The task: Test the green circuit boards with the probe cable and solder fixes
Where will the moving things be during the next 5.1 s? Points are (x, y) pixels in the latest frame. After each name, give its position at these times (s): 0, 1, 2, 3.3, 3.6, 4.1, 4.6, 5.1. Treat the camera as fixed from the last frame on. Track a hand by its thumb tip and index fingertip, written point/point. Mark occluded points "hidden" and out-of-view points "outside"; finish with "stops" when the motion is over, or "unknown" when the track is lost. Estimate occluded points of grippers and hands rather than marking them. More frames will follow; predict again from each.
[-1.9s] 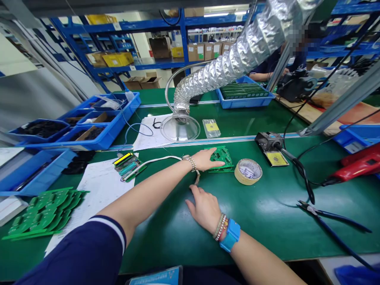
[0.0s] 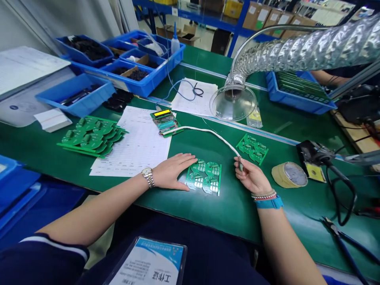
green circuit board panel: (204, 177) (211, 178) stops
left hand: (190, 191)/(197, 161) (203, 199)/(210, 177) (206, 194)/(214, 179) (197, 190)/(205, 168) (199, 190)/(203, 168) (197, 188)/(201, 164) (189, 192)/(195, 180) (192, 190)/(197, 181)
right hand: (240, 159)/(237, 161) (228, 165)/(231, 163) (232, 162)/(235, 161) (229, 163)/(232, 162) stops

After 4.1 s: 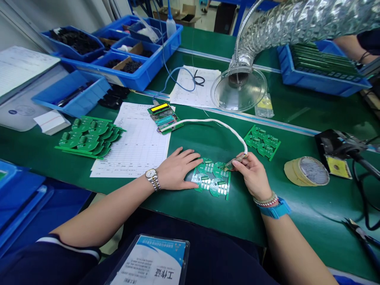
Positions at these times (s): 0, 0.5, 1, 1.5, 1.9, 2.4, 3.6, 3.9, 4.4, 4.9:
white probe cable: (218, 122) (219, 122) (219, 123) (219, 123) (220, 123) (220, 123) (214, 127) (214, 112) (212, 115) (211, 114)
left hand: (199, 187)/(203, 161) (191, 193)/(197, 179) (194, 190)/(200, 179) (198, 191)/(201, 177) (197, 189)/(200, 177) (196, 189)/(201, 178) (193, 197)/(202, 160) (192, 193)/(199, 157) (194, 192)/(201, 157) unknown
right hand: (233, 161)/(237, 160) (234, 161)/(238, 160) (234, 162)/(238, 161) (233, 161)/(238, 161) (234, 162)/(238, 161) (233, 162)/(237, 161) (236, 161)/(237, 161) (227, 162)/(230, 161) (222, 164)/(223, 163) (221, 165)/(223, 164)

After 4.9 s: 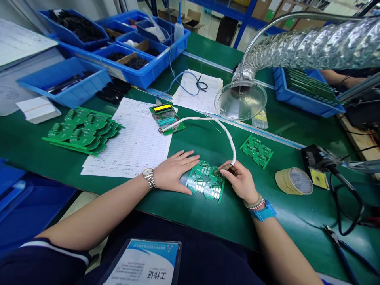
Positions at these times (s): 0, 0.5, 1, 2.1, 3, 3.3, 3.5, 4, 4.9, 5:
white probe cable: (215, 120) (214, 120) (213, 121) (210, 120) (212, 122) (210, 121) (214, 127) stops
right hand: (221, 170)/(222, 169) (220, 170)/(221, 169) (218, 169)/(220, 170) (217, 169)/(219, 169) (218, 169)/(221, 170) (218, 169)/(220, 170) (221, 179)/(221, 177) (216, 187)/(216, 185) stops

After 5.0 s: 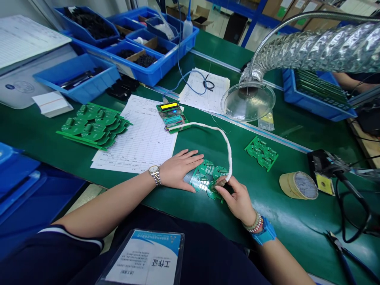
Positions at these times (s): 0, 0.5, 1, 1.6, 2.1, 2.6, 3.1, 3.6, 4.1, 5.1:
white probe cable: (218, 129) (218, 130) (219, 130) (219, 131) (218, 130) (216, 119) stops
green circuit board panel: (209, 179) (209, 180) (210, 180) (208, 180) (208, 181) (211, 186) stops
left hand: (196, 193)/(204, 161) (195, 199)/(205, 168) (196, 200)/(199, 190) (194, 196)/(205, 162) (194, 194)/(205, 162) (196, 198)/(207, 165) stops
right hand: (217, 186)/(218, 187) (217, 186)/(218, 186) (217, 186)/(219, 186) (217, 187)/(218, 186) (218, 186)/(218, 185) (213, 168)/(214, 167) (213, 168)/(213, 168) stops

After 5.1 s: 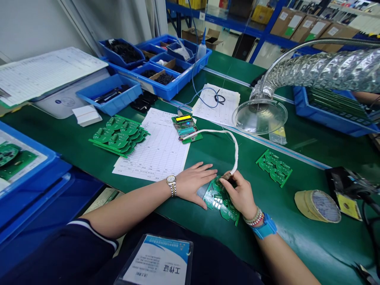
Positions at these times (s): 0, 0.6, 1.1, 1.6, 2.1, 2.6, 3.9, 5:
white probe cable: (226, 132) (226, 133) (228, 141) (227, 142) (227, 141) (227, 143) (226, 143) (234, 148)
green circuit board panel: (222, 199) (222, 200) (220, 197) (222, 195) (223, 195) (223, 195) hidden (178, 151)
right hand: (221, 179)/(224, 179) (221, 179)/(224, 179) (221, 194)/(221, 193) (218, 197)/(218, 195) (215, 196)/(217, 197) (215, 197)/(217, 198) (215, 197)/(217, 197) (248, 185)/(246, 184)

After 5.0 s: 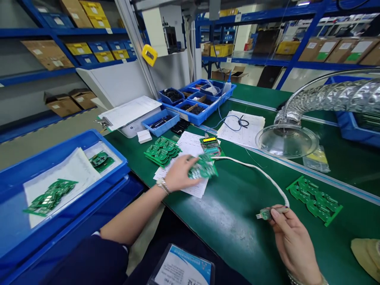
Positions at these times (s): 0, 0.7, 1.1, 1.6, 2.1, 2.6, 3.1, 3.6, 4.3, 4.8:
white probe cable: (256, 168) (269, 170) (276, 173) (266, 164) (259, 164) stops
green circuit board panel: (204, 166) (162, 147) stops
green circuit board panel: (314, 199) (314, 199) (295, 197) (245, 210) (245, 216) (250, 218) (250, 220) (248, 217) (246, 215) (245, 215)
left hand: (201, 182)/(197, 160) (253, 228)/(263, 206) (272, 213)/(279, 200) (226, 234)/(235, 196) (227, 228)/(238, 194) (247, 223)/(252, 206) (250, 223)/(255, 206) (247, 217)/(251, 194) (228, 221)/(237, 195) (229, 220)/(240, 196)
right hand: (272, 208)/(271, 209) (278, 215)/(273, 212) (285, 218)/(279, 216) (288, 201)/(288, 202) (284, 200)/(284, 202) (279, 199)/(281, 202) stops

